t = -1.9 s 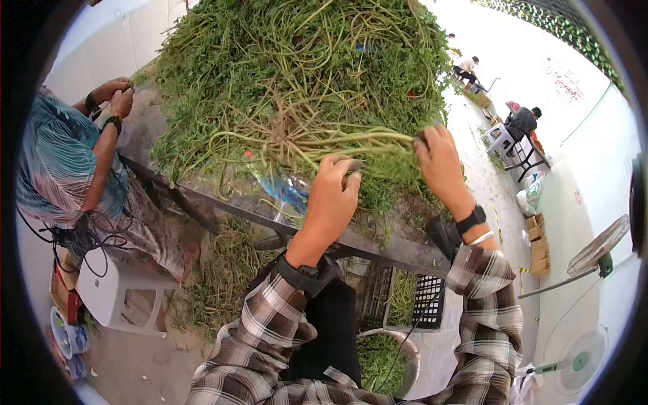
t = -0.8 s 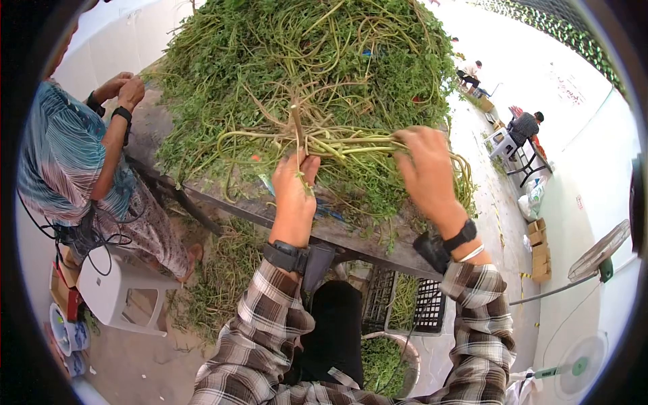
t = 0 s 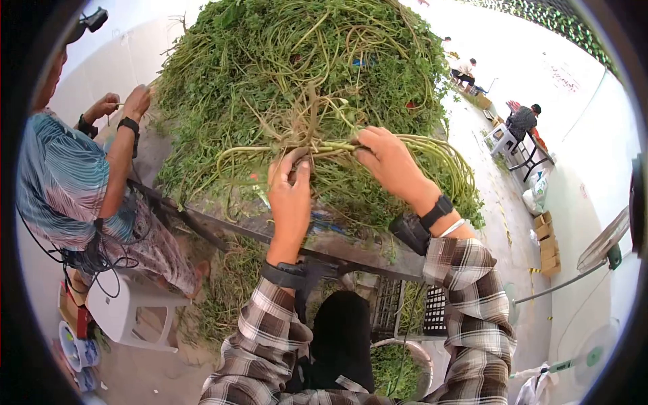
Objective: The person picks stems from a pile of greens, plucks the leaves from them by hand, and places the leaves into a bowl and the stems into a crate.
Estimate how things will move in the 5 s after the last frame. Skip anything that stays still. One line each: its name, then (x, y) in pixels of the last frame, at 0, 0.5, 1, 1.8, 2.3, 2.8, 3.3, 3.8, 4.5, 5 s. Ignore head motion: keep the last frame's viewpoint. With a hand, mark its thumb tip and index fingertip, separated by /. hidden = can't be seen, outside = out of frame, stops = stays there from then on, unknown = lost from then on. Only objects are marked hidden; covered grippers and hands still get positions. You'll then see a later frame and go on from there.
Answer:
branched green plant with root: (346, 150) (348, 153) (359, 156) (351, 157) (352, 157) (354, 158) (357, 155) (359, 151) (352, 153) (354, 152)
pair of leafy green stems: hidden hidden hidden hidden (384, 157) (392, 159) (378, 185) (359, 192) (383, 187) (541, 154)
left hand: (307, 163)/(302, 154) (312, 164)/(307, 155) (308, 164)/(298, 166) (300, 164)/(294, 160) (317, 173)/(315, 158) (325, 170)/(329, 154) (318, 165)/(319, 153) (306, 161)/(304, 148) (297, 150)/(291, 146) (295, 151)/(289, 144)
right hand: (360, 154)/(358, 145) (363, 154)/(366, 148) (339, 194)/(348, 193) (371, 162)/(370, 153) (377, 160)/(378, 150) (372, 162)/(380, 158) (364, 188)/(367, 186) (354, 199)/(339, 189) (357, 176)/(362, 179) (599, 129)/(589, 136)

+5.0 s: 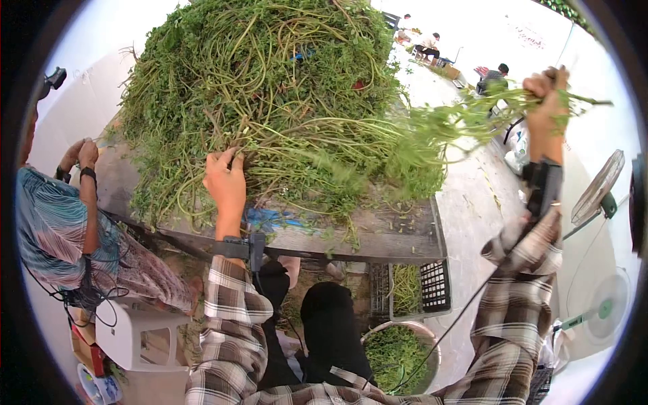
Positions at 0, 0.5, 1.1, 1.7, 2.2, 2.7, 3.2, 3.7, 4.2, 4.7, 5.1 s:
branched green plant with root: (299, 145) (304, 150) (316, 154) stops
pair of leafy green stems: (496, 106) (574, 224) (495, 254) (429, 252) (406, 245) (398, 239) (395, 238) (395, 239) (391, 238) (388, 236) (392, 240)
left hand: (240, 156)/(234, 150) (242, 157)/(236, 148) (312, 187)/(315, 175) (430, 255)/(428, 258) (414, 247)/(415, 247) (406, 240)/(407, 242) (404, 240)/(406, 242) (405, 241)/(405, 243) stops
right hand: (560, 66)/(549, 75) (631, 188)/(627, 197) (524, 208)/(502, 219) (444, 231)/(426, 228) (453, 248)/(435, 240) (440, 238)/(427, 231) (440, 232)/(434, 223) (444, 231)/(428, 226) (439, 233)/(430, 226) (432, 237)/(431, 230) (439, 231)/(432, 226)

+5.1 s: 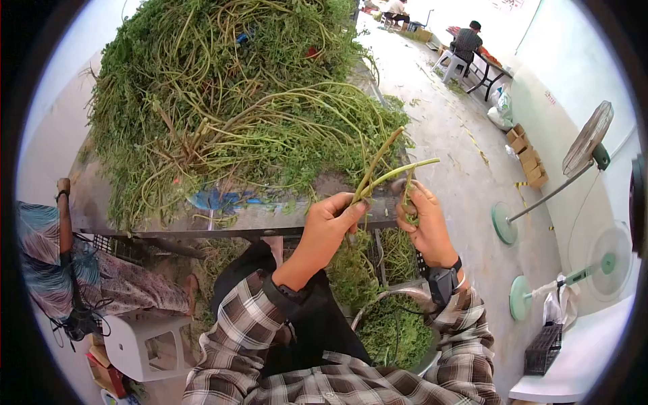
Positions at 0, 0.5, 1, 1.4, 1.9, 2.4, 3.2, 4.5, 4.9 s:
pair of leafy green stems: (353, 205) (360, 210) (349, 206) (351, 203) (350, 202) (353, 203) (339, 205) (344, 209) (350, 215)
small handful of green leaves: (410, 216) (405, 214) (400, 213) (417, 202) (407, 215) (392, 228) hidden (413, 199) (397, 208)
left hand: (362, 205)/(366, 210) (370, 211)/(373, 207) (364, 204)/(366, 204) (362, 204)/(367, 205) (361, 202)/(367, 206) (361, 201)/(366, 208) (349, 190)/(359, 201) (355, 199)/(358, 215) (364, 206)/(366, 221)
right hand: (409, 188)/(400, 185) (385, 192)/(381, 177) (394, 191)/(388, 188) (412, 179)/(408, 171) (402, 193)/(395, 188) (379, 203)/(366, 196) (367, 225)/(362, 226) (415, 183)/(406, 180) (384, 176)/(371, 174)

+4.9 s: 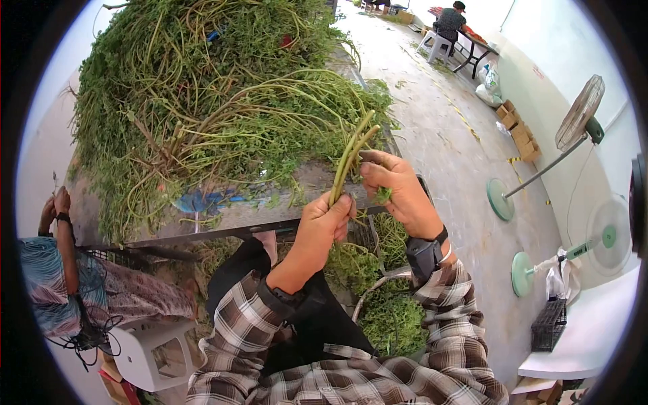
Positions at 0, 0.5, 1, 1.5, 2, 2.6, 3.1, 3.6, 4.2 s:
pair of leafy green stems: (334, 205) (330, 208) (322, 204) (324, 207) (329, 213) (309, 202) (313, 202) (285, 194) (279, 196)
small handful of green leaves: (384, 193) (438, 174) hidden hidden hidden hidden hidden hidden hidden
left hand: (347, 195)/(352, 210) (345, 199)/(347, 214) (333, 186)/(343, 199) (335, 185)/(347, 195) (345, 195)/(355, 204) (308, 171)/(324, 178) (317, 179)/(331, 188) (277, 162)/(292, 166) (269, 163)/(284, 167)
right hand: (366, 161)/(353, 159) (437, 152)/(431, 157) (450, 223)/(449, 220) (423, 250)/(419, 246) (385, 194)/(378, 205) (349, 254)/(351, 239) (354, 230)/(353, 229) (367, 231)/(357, 229) (340, 228)/(334, 231)

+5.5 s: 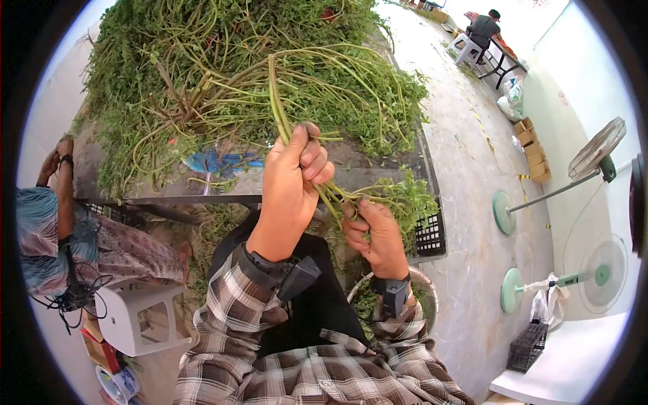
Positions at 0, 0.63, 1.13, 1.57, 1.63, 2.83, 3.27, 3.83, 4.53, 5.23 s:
pair of leafy green stems: (304, 164) (349, 185) (282, 170) hidden hidden (282, 167) (281, 168) (312, 175) (351, 181) (307, 176)
left hand: (298, 126)/(314, 129) (356, 155)/(366, 166) (259, 111)/(274, 117) unknown
right hand: (363, 198)/(355, 214) (389, 246)/(385, 264) (416, 282)/(412, 293) (448, 291)/(449, 285) (450, 277)/(449, 271) (426, 192)/(418, 194) (352, 196)/(351, 179) (404, 201)/(407, 196) (433, 224)/(434, 222) (409, 239)/(398, 234)

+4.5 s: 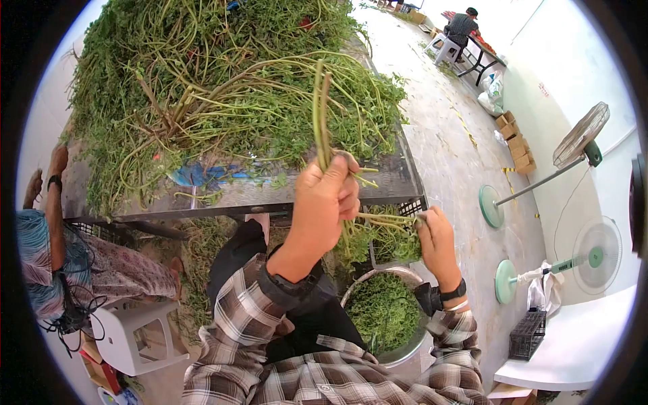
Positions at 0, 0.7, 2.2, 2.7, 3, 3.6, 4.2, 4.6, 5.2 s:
pair of leafy green stems: (334, 187) (291, 185) (271, 178) (270, 179) (275, 180) (276, 183) (252, 176) (261, 179) (255, 175)
left hand: (339, 153)/(351, 166) (287, 132)/(301, 139) (244, 128)/(257, 125) (246, 128)/(257, 128) (255, 128)/(269, 127) (250, 129)/(263, 129) (215, 126)/(228, 123) (233, 126)/(247, 124) (229, 126)/(243, 125)
right hand: (419, 223)/(420, 221) (396, 240)/(385, 235) (396, 217)/(399, 203) (361, 215)/(359, 206) (388, 215)/(380, 212) (349, 201)/(337, 199) (387, 265)/(392, 273) (379, 211)/(382, 179) (369, 196)/(367, 190)

